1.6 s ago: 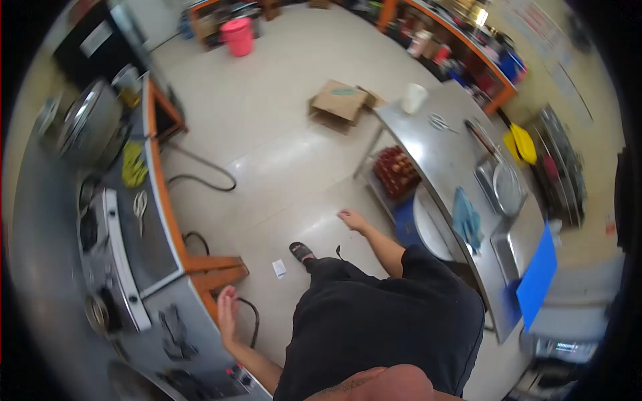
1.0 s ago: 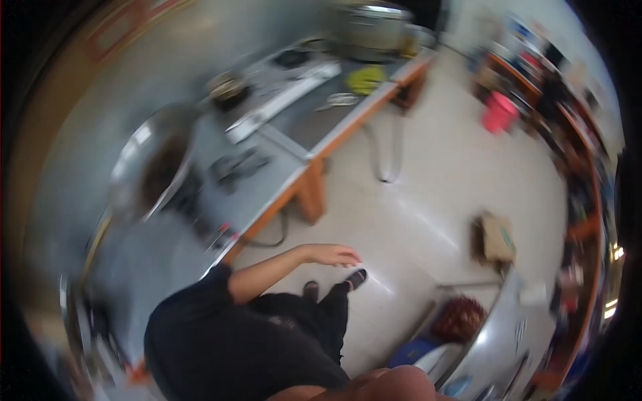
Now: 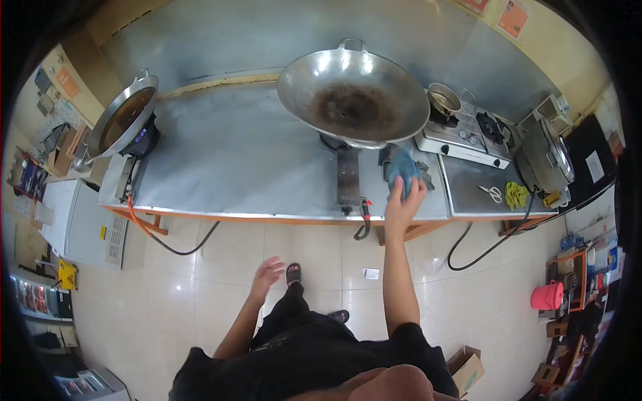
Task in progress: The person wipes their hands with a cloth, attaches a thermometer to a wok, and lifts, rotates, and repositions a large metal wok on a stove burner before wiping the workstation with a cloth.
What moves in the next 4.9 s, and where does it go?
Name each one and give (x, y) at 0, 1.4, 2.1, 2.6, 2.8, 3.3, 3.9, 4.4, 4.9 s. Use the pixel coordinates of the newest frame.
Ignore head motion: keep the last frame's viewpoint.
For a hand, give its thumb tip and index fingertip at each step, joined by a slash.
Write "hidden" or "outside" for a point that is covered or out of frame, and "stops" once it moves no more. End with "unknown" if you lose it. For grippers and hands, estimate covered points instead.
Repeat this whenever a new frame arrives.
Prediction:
blue cloth: (402, 169) (428, 124) (406, 170) (409, 200) (452, 194) (463, 175) stops
dial probe thermometer: (473, 139) (473, 139) (473, 139) (473, 139) (473, 139) (473, 139) (473, 139) (472, 148) (495, 186)
left hand: (273, 267)/(278, 259) (382, 149)/(382, 139) (375, 150)/(378, 131) (413, 196)/(421, 183) (390, 207)/(396, 199) (316, 229)/(323, 229) (278, 285)/(278, 288) (297, 269)/(296, 272) (325, 254)/(325, 256)
right hand: (399, 181)/(411, 176) (428, 117)/(428, 114) (425, 154)/(425, 147) (426, 185)/(419, 181) (470, 174)/(467, 173) (420, 218)/(423, 213) (473, 144)/(476, 135) (470, 147)/(473, 142) (493, 186)/(496, 179)

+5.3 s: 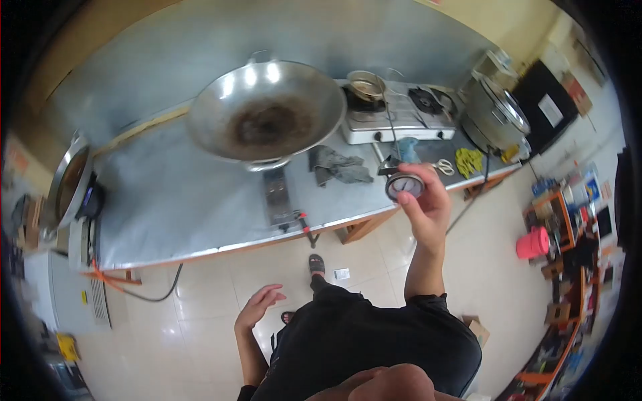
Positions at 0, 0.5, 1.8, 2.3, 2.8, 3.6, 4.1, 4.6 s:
dial probe thermometer: (404, 186) (185, 344) (82, 332) (53, 267) (47, 244) (45, 239) stops
left hand: (274, 293)/(281, 288) (173, 349)/(191, 344) (81, 329)/(86, 327) (53, 262)/(57, 263) (48, 241)/(53, 243) (52, 269)/(57, 265) (76, 284)/(80, 283) (103, 310)/(109, 312)
right hand: (399, 194)/(404, 167) (176, 340)/(165, 339) (79, 334)/(76, 333) (50, 271)/(47, 268) (43, 249)/(41, 245) (45, 251)/(46, 246) (183, 372)/(185, 375) (143, 340)/(145, 338)

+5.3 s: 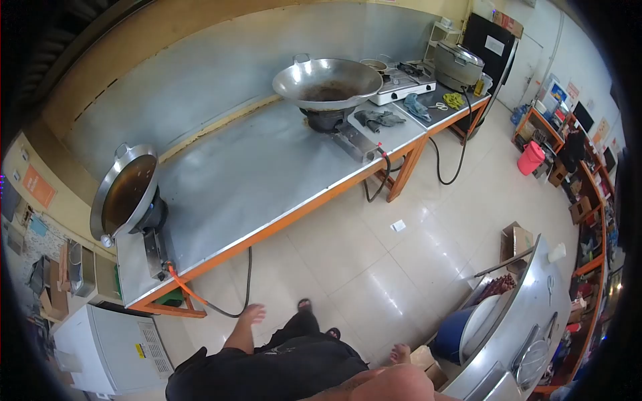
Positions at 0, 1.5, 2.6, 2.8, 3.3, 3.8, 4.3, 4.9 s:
left hand: (263, 305)/(264, 308) (355, 273)/(353, 276) (295, 101)/(289, 109) (303, 96)/(291, 101) (311, 100)/(294, 97) (380, 98)/(374, 88) (347, 102)/(338, 97) (333, 106)/(331, 96)
right hand: (395, 345)/(396, 344) (380, 85)/(380, 89) (375, 70)/(376, 72) (371, 70)/(372, 72) (368, 71)/(368, 71) (378, 86)/(372, 81) (390, 81)/(387, 74) (386, 85)/(385, 79)

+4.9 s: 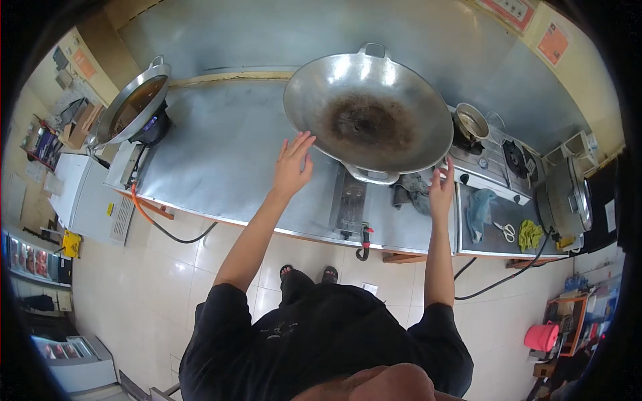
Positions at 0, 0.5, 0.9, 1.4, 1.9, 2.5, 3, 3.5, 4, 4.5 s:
left hand: (306, 156)/(314, 139) (300, 158)/(309, 137) (301, 161)/(309, 139) (287, 180)/(284, 157) (271, 318)/(271, 318) (246, 367)/(250, 368) (251, 349)/(256, 347) (252, 372)/(257, 371) (245, 363)/(249, 361) (250, 368)/(254, 367)
right hand: (437, 171)/(446, 160) (432, 185)/(435, 161) (432, 188)/(435, 161) (413, 208)/(415, 201) (345, 237)/(351, 239) (341, 236)/(346, 238) (339, 241)/(343, 234) (341, 239)/(344, 234) (332, 234)/(333, 229) (309, 279)/(305, 267)

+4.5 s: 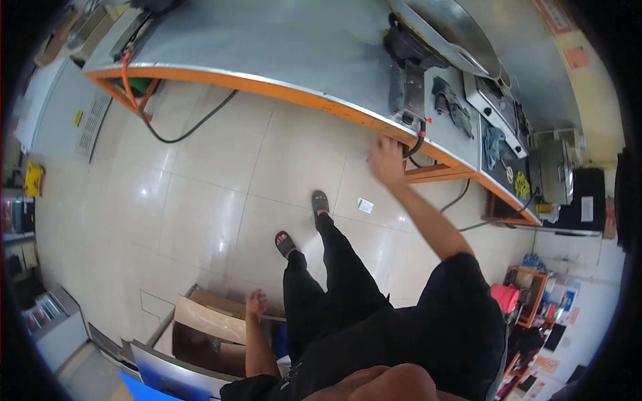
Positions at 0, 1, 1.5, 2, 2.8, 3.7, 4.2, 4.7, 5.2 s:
large empty metal wok: (448, 32) (448, 32) (448, 32) (448, 32) (448, 32) (438, 26) (445, 22) (440, 22) (436, 24)
left hand: (257, 291)/(261, 289) (299, 246)/(296, 245) (299, 247)/(296, 249) (300, 255)/(297, 255) (330, 22)/(327, 24) outside outside outside outside
right hand: (374, 155)/(373, 139) (375, 250)/(375, 250) (378, 248)/(376, 248) (380, 251)/(377, 251) (516, 126)/(511, 124) (493, 59)/(490, 61) (497, 54)/(493, 54) (493, 54)/(489, 54) (498, 47)/(497, 51)

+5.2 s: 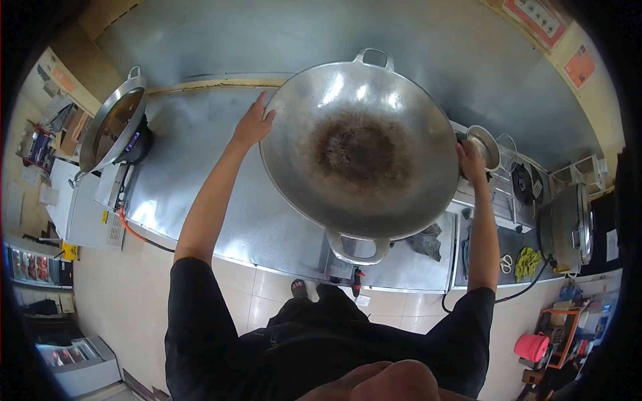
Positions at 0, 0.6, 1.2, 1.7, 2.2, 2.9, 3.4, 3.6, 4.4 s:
large empty metal wok: (359, 150) (358, 152) (344, 180) (352, 192) (355, 176) (358, 169) (358, 169) (358, 169) (358, 159)
left hand: (272, 113)/(263, 98) (283, 118)/(280, 98) (256, 317)/(263, 309) (244, 364)/(247, 361) (257, 379)/(260, 376) (256, 373)/(259, 371) (228, 295)/(226, 282) (249, 230)/(233, 203) (281, 159)/(270, 137)
right hand: (457, 144)/(461, 144) (451, 131)/(455, 117) (390, 341)/(392, 335) (358, 273)/(351, 259) (367, 254)/(351, 238) (337, 285)/(334, 270) (413, 300)/(424, 280) (443, 240)/(448, 230) (448, 198)/(450, 196)

